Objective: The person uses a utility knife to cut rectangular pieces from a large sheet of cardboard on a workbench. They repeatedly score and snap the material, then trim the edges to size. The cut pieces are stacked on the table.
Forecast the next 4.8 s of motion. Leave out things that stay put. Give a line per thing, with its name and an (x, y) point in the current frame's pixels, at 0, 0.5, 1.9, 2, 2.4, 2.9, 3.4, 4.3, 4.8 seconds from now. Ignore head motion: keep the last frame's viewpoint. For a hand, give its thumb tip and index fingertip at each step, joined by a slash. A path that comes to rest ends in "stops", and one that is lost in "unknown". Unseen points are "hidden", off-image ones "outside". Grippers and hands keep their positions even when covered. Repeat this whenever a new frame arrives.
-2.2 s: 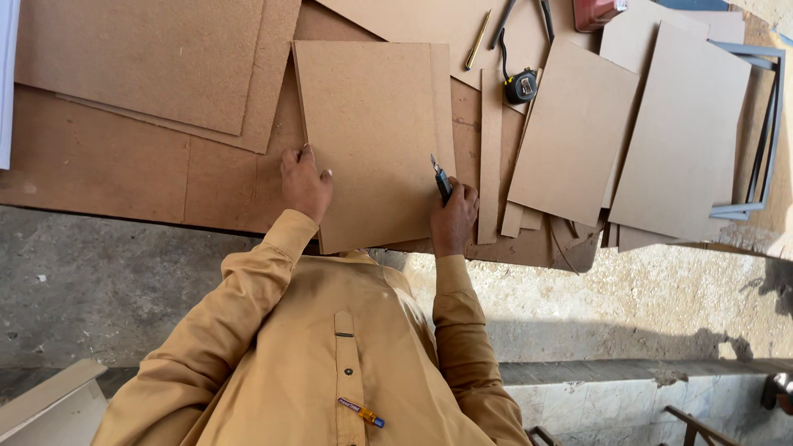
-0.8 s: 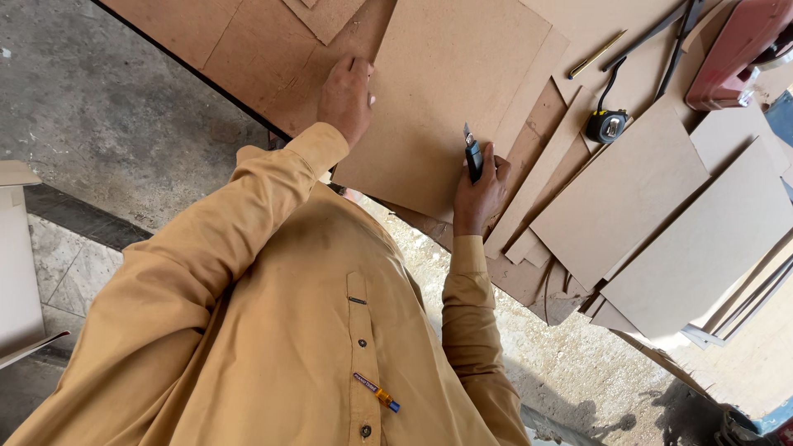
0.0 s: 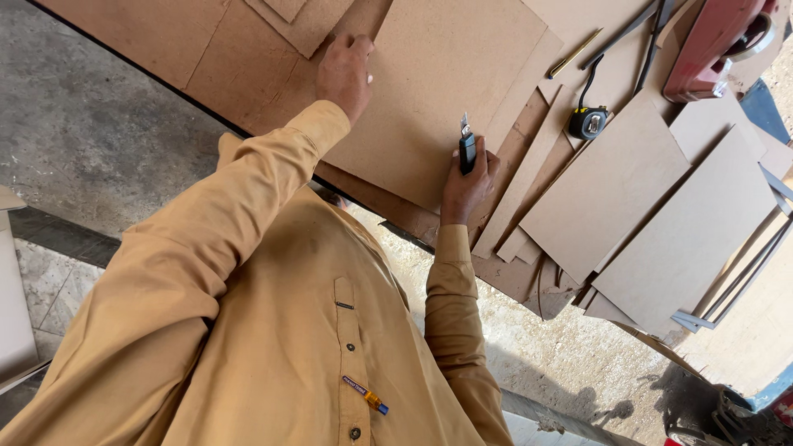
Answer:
utility knife: (467, 147) (471, 152) (470, 148) (469, 146) (464, 143) (467, 130) (558, 99) (569, 95) (575, 97)
brown cardboard sheet with marked line: (437, 89) (428, 90) (435, 91) (434, 91) (434, 88) (443, 66) (434, 72) (441, 67) (435, 82)
left hand: (368, 70)/(367, 46) (362, 75)/(366, 48) (361, 64)/(364, 48) (361, 65)/(365, 47) (365, 65)/(364, 42) (421, 123)/(485, 51) (430, 80)/(484, 54) (432, 116)/(482, 57) (418, 135)/(477, 58)
right hand: (455, 154)/(482, 138) (453, 154)/(479, 141) (455, 150)/(480, 136) (454, 150)/(481, 135) (454, 150)/(480, 136) (463, 150)/(491, 127) (555, 87)/(563, 81) (569, 81)/(573, 83) (576, 85)/(579, 83)

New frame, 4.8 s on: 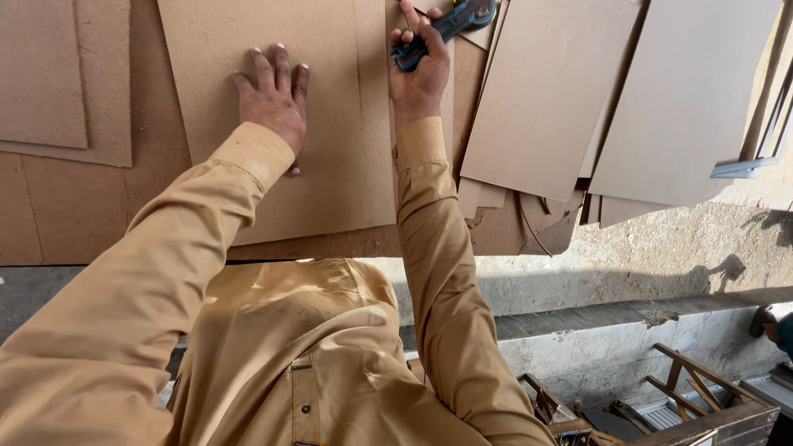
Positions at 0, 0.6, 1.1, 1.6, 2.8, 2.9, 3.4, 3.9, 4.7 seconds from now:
utility knife: (436, 32) (346, 187) (340, 66) (324, 50) (346, 257) (348, 263) (340, 90) (319, 38) (358, 256)
brown cardboard sheet with marked line: (283, 105) (250, 119) (240, 118) (240, 128) stops
left hand: (290, 177)/(298, 60) (291, 169)/(304, 61) (289, 176)/(302, 52) (299, 133)/(308, 55) (305, 182)/(287, 77) (311, 179)/(283, 99) (306, 191)/(301, 69) (301, 186)/(303, 67) (309, 187)/(303, 64)
right hand: (427, 19)/(431, 13) (339, 196)/(347, 177) (340, 94)/(359, 54) (324, 67)/(330, 42) (349, 290)/(358, 247) (350, 296)/(358, 252) (339, 118)/(357, 76) (322, 61)/(329, 19) (359, 282)/(369, 240)

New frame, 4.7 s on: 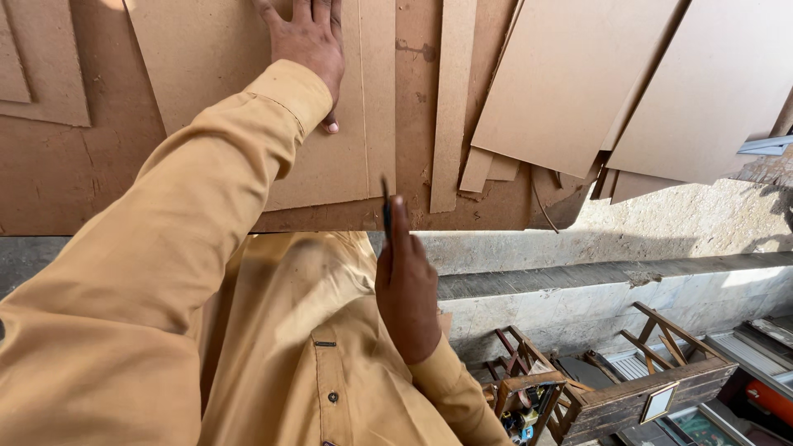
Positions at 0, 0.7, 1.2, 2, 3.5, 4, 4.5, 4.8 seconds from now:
utility knife: (387, 216) outside (367, 138) outside outside (375, 60) (419, 72) outside
left hand: (329, 137)/outside (324, 137)/outside (331, 136)/outside (327, 142)/outside (327, 144)/(339, 6) (337, 145)/(343, 15) (336, 147)/(346, 2) (331, 147)/(347, 5)
right hand: (386, 244)/(400, 199) outside (371, 173)/(381, 125) outside outside (380, 100)/(385, 58) (409, 103)/(441, 51) (373, 2)/outside

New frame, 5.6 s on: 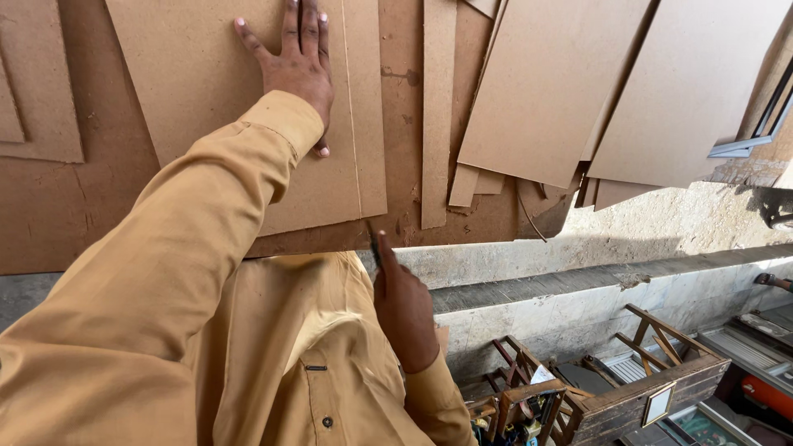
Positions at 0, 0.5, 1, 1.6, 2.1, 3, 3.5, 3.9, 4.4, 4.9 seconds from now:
utility knife: (375, 249) (358, 146) (362, 132) (382, 105) (375, 107) (354, 0) (352, 21) (382, 254) (366, 78) (412, 273)
narrow cardboard strip: hidden (366, 67) (367, 70) (368, 71) (371, 69) (465, 96) stops
left hand: (319, 157)/(318, 18) (323, 156)/(319, 18) (323, 156)/(321, 19) (322, 156)/(321, 18) (316, 141)/(324, 13) (321, 157)/(319, 18) (320, 157)/(318, 17) (326, 159)/(318, 10) (332, 151)/(322, 12) (326, 127)/(334, 21)
right hand: (378, 266)/(390, 223) (365, 174)/(377, 156) (357, 150)/(376, 137) (359, 121)/(388, 135) (350, 123)/(386, 136) (350, 13)/outside (353, 49)/(370, 16) (383, 267)/(398, 231) (367, 112)/(392, 67) (403, 289)/(424, 257)

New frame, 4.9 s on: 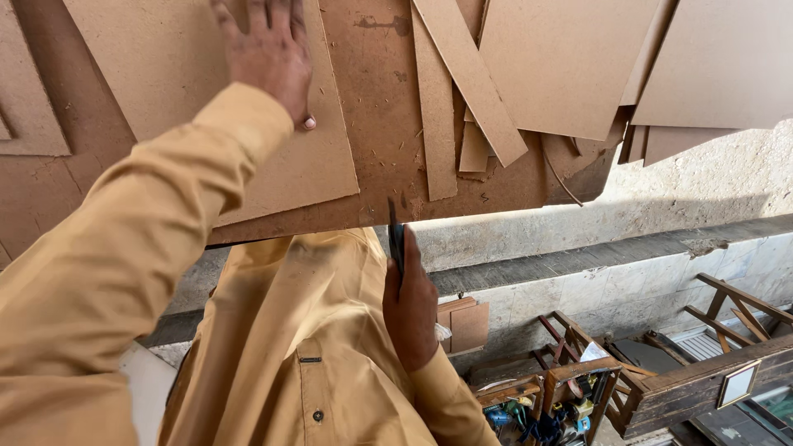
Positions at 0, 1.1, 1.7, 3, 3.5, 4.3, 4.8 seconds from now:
utility knife: (396, 240) (396, 179) (427, 213) outside (507, 109) (356, 152) (139, 81)
brown cardboard sheet with marked line: (204, 68) (204, 68) (203, 49) (112, 149) (107, 116) (271, 139) outside
rectangular cardboard panel: (564, 56) (564, 56) (564, 56) (730, 12) (313, 70) (299, 148) outside
left hand: (303, 103)/outside (347, 179)/(304, 59) (344, 160)/(299, 60) (53, 231)/(54, 238) (68, 194)/(69, 195) (91, 210)/(25, 183) outside
right hand: (389, 259)/(408, 222) (389, 201)/(411, 161) (423, 229)/(439, 209) (771, 84)/(778, 93) (471, 155)/(473, 120) (326, 137)/(328, 122) (131, 115)/(112, 70)

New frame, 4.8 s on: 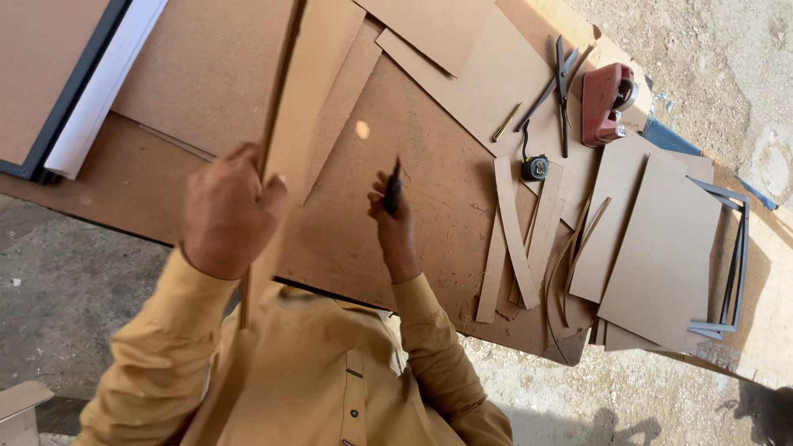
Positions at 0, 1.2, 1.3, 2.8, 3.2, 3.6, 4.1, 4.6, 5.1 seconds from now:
utility knife: (393, 190) (483, 18) (512, 2) (340, 122) (332, 122) (373, 200) (421, 156) (418, 148) (432, 85)
rectangular cardboard panel: (300, 130) (237, 49) (237, 49) (255, 72) (254, 72) (280, 163) (293, 100) (338, 82) outside
small cardboard panel: (434, 25) outside outside hidden hidden hidden hidden hidden hidden
stack of cardboard sheets: (211, 81) (211, 81) (211, 81) (257, 56) (259, 57) (297, 122) (306, 35) (353, 10) outside
left hand: (280, 172)/(269, 157) (174, 167)/(177, 160) (166, 154)/(171, 148) (213, 80)/(148, 41) (216, 85)/(153, 54) (230, 125)/(203, 119) (202, 105)/(196, 79) (231, 97)/(232, 70) outside
right hand: (377, 203)/(381, 180) (467, 7)/(468, 17) outside (325, 105)/(332, 115) (305, 112)/(322, 110) (348, 203)/(359, 183) (405, 155)/(406, 149) (402, 137)/(402, 137) (414, 76)/(412, 71)

